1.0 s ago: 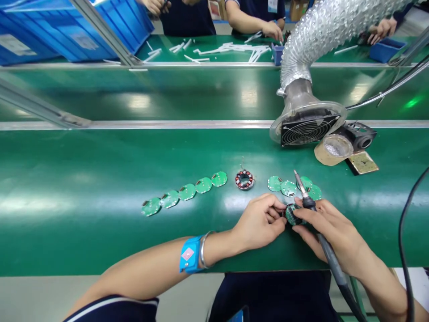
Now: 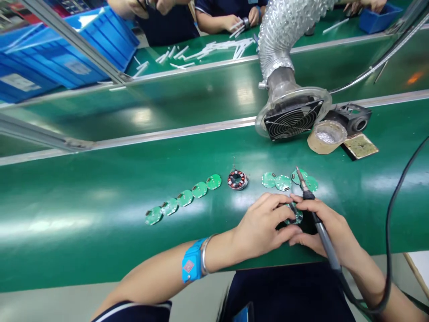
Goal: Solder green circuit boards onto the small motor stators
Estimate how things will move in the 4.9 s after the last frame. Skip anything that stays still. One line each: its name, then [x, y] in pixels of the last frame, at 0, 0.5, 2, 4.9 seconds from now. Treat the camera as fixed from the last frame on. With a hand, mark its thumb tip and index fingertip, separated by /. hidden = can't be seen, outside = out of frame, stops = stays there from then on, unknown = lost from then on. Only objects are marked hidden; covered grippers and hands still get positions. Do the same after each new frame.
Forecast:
soldering iron: [321, 229] [315, 235] [314, 233] hidden
motor stator with green circuit board: [294, 215] [294, 218] [290, 215] [158, 107]
left hand: [301, 229]/[294, 220] [296, 226]/[297, 209] [280, 207]/[281, 212] [121, 109]/[112, 106]
right hand: [291, 234]/[296, 208] [296, 226]/[299, 211] [291, 226]/[296, 204] unknown

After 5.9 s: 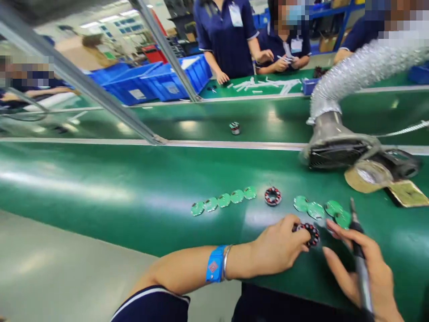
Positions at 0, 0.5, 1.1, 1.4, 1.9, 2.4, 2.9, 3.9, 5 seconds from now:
soldering iron: hidden [343, 258] [348, 258] [349, 259] [363, 265] [371, 274] [375, 269] [367, 269] [365, 258]
motor stator with copper windings: [308, 235] [317, 244] [323, 244] [325, 243] [329, 244] [324, 243] [324, 241] [319, 242] hidden
round green circuit board: [301, 204] [301, 204] [301, 204] [301, 204] [309, 215] [335, 245] [333, 243] [332, 244] [330, 235]
left hand: [304, 253]/[308, 243] [314, 237]/[308, 232] [314, 236]/[308, 226] [297, 217]/[297, 220] [308, 214]/[303, 214] [304, 229]/[308, 224] [325, 236]/[323, 235] [318, 252]/[314, 231] [327, 249]/[322, 246]

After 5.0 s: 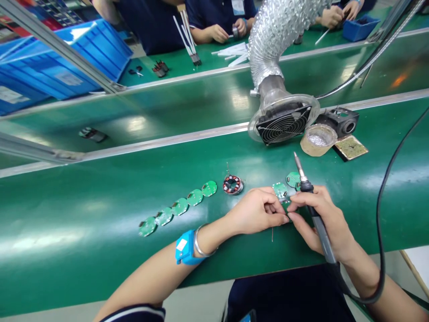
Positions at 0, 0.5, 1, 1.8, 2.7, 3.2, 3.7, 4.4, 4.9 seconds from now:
soldering iron: [318, 220] [346, 242] [331, 278] [346, 283] [329, 235] [326, 245] [350, 269] [361, 262] [318, 231]
left hand: [288, 221]/[284, 220] [283, 218]/[282, 220] [282, 218]/[281, 221] [280, 217]/[281, 221] [281, 225]/[284, 226] [283, 223]/[282, 224] [282, 222]/[282, 224] [281, 221]/[282, 223] [286, 232]/[287, 232]
right hand: [297, 213]/[292, 202] [326, 236]/[315, 214] [323, 266]/[308, 249] [336, 273]/[321, 254] [306, 226]/[300, 215] [307, 226]/[297, 223] [343, 265]/[325, 250] [348, 254]/[334, 242] [299, 216]/[289, 209]

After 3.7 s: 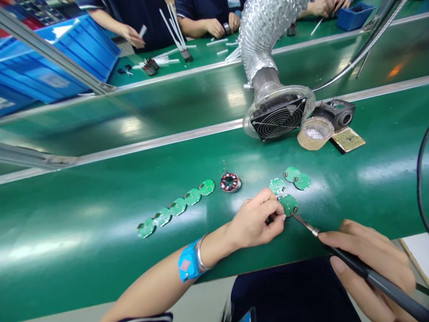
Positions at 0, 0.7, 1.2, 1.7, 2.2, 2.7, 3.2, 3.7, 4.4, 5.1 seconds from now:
soldering iron: [349, 259] [359, 253] [317, 223] [323, 217] [312, 218] [349, 228] [347, 232] [348, 169] [308, 209] [317, 210]
left hand: [281, 216]/[281, 218] [280, 216]/[281, 218] [285, 226]/[287, 227] [289, 212]/[285, 213] [281, 205]/[279, 208] [281, 206]/[281, 209] [281, 206]/[281, 210] [282, 206]/[281, 209] [283, 213]/[277, 207] [285, 214]/[278, 206]
right hand: [342, 256]/[324, 243] [347, 245]/[332, 234] [297, 210]/[287, 203] [298, 207]/[289, 196] [296, 204]/[282, 195] [329, 223]/[314, 217] [328, 226]/[309, 221] [325, 164]/[322, 151] [288, 196]/[278, 199] [296, 211]/[287, 204]

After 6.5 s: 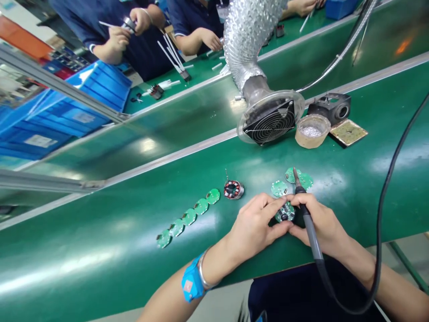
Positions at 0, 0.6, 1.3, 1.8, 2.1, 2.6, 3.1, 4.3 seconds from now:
soldering iron: [309, 224] [311, 231] [311, 228] [309, 230] [314, 228] [318, 225] [332, 205] [322, 198]
motor stator with copper windings: [285, 215] [286, 216] [272, 220] [268, 222] [267, 223] [261, 225] [235, 235] [149, 143]
round green circuit board: [285, 212] [286, 213] [271, 218] [265, 220] [264, 222] [258, 225] [226, 222] [143, 140]
left hand: [290, 222]/[288, 200] [292, 222]/[289, 203] [274, 216]/[275, 203] [270, 215]/[277, 214] [279, 216]/[278, 207] [276, 212]/[279, 206] [259, 212]/[279, 199] [223, 171]/[224, 157]
right hand: [291, 220]/[291, 205] [295, 220]/[289, 204] [288, 221]/[288, 199] [289, 221]/[288, 202] [289, 221]/[291, 200] [289, 220]/[295, 198] [302, 203]/[305, 186] [303, 195]/[300, 186]

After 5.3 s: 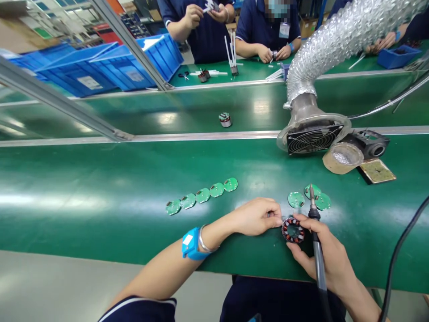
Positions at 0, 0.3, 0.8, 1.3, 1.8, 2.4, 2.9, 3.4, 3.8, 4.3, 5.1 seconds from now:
soldering iron: [317, 246] [320, 244] [323, 239] [333, 237] [341, 241] [330, 240] [324, 244] [333, 241] [334, 249] [376, 299] [368, 304]
motor stator with copper windings: [293, 231] [295, 228] [299, 223] [298, 223] [298, 223] [298, 225] [296, 223] [300, 224] [302, 225] hidden hidden
round green circuit board: [323, 201] [323, 201] [323, 201] [323, 201] [314, 223] [308, 223] [303, 230] [305, 226] [308, 225] stops
left hand: [280, 224]/[275, 225] [269, 216]/[265, 212] [285, 245]/[281, 218] [265, 208]/[256, 210] [281, 225]/[284, 214] [290, 227]/[292, 223] [300, 238]/[290, 233] [301, 231]/[295, 231] [298, 230]/[298, 232] [294, 229]/[296, 234] [297, 228]/[297, 231]
right hand: [295, 240]/[299, 224] [296, 237]/[302, 223] [297, 231]/[309, 217] [310, 230]/[314, 214] [327, 235]/[316, 220] [315, 235]/[304, 218] [316, 238]/[294, 224] [313, 228]/[309, 216] [316, 232]/[311, 226] [361, 289]/[351, 260] [359, 293]/[344, 276]

